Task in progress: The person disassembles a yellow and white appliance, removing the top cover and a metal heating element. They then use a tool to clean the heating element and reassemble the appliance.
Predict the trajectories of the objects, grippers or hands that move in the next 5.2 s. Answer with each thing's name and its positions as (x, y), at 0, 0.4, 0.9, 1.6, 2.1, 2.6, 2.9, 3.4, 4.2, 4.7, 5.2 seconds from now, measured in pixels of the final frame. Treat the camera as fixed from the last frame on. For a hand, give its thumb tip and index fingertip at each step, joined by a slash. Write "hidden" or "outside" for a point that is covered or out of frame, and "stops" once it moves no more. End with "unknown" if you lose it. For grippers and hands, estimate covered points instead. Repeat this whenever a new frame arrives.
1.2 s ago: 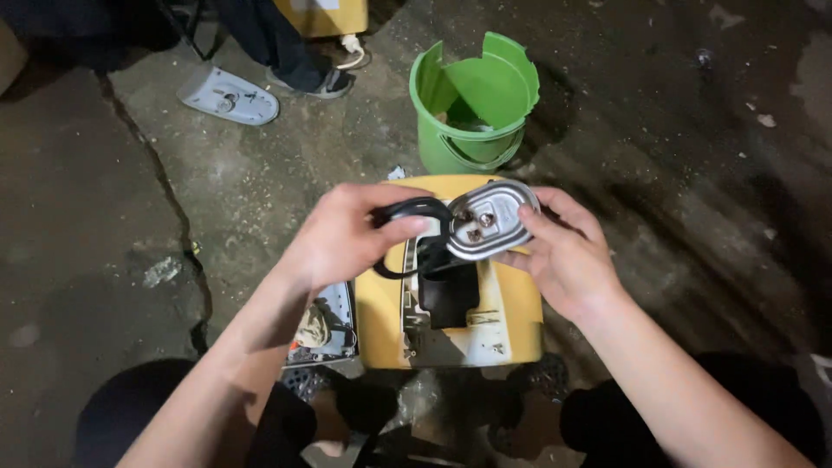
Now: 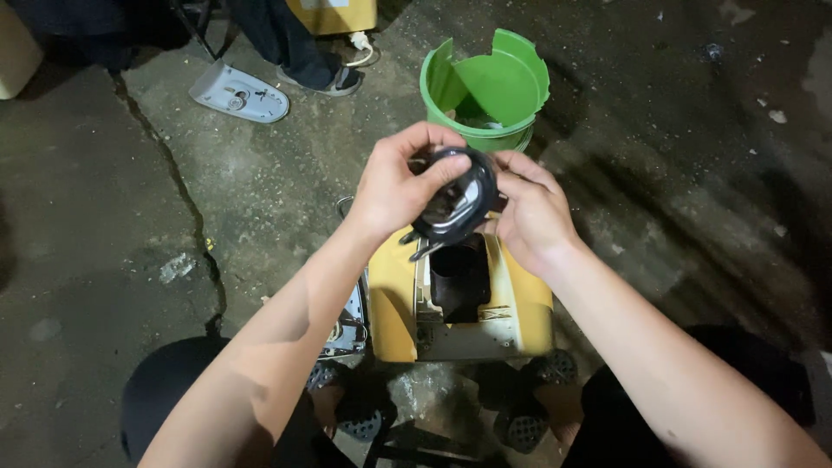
black oval rubber gasket: (454, 195) (447, 221) (475, 217) (463, 234) (463, 243) (465, 245) (473, 240) (466, 220) (458, 211) (452, 214) (453, 218)
oval metal heating element: (460, 203) (448, 217) (475, 217) (462, 236) (463, 246) (465, 247) (473, 244) (466, 225) (461, 215) stops
left hand: (467, 162)/(461, 141) (464, 182)/(458, 163) (450, 218)/(455, 206) (449, 212)/(451, 179) (450, 210)/(451, 192) (450, 204)/(458, 200) (450, 212)/(454, 187) (443, 197)/(446, 166) (436, 190)/(438, 168) (434, 187)/(434, 164) (434, 191)/(431, 165)
right hand: (488, 168)/(482, 159) (466, 183)/(463, 182) (502, 179)/(495, 177) (464, 227)/(463, 189) (466, 214)/(465, 193) (473, 197)/(464, 186) (482, 198)/(477, 180) (496, 208)/(485, 163) (497, 203)/(487, 193) stops

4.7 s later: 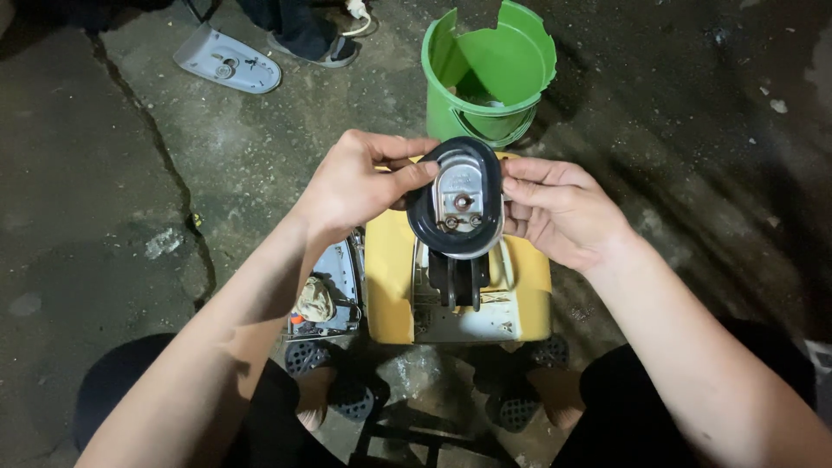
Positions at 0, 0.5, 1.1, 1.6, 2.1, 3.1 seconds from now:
black oval rubber gasket: (455, 196) (456, 200) (457, 190) (459, 208) (461, 217) (452, 238)
oval metal heating element: (460, 199) (463, 201) (458, 192) (459, 210) (461, 217) (452, 238)
left hand: (438, 167)/(437, 142) (438, 171)/(435, 144) (433, 175)/(435, 135) (443, 201)/(447, 144) (445, 205)/(451, 151) (449, 208)/(456, 188)
right hand: (500, 184)/(489, 175) (504, 186)/(491, 176) (502, 184)/(487, 173) (501, 166)/(486, 160) (500, 172)/(486, 170) (466, 217)/(456, 195)

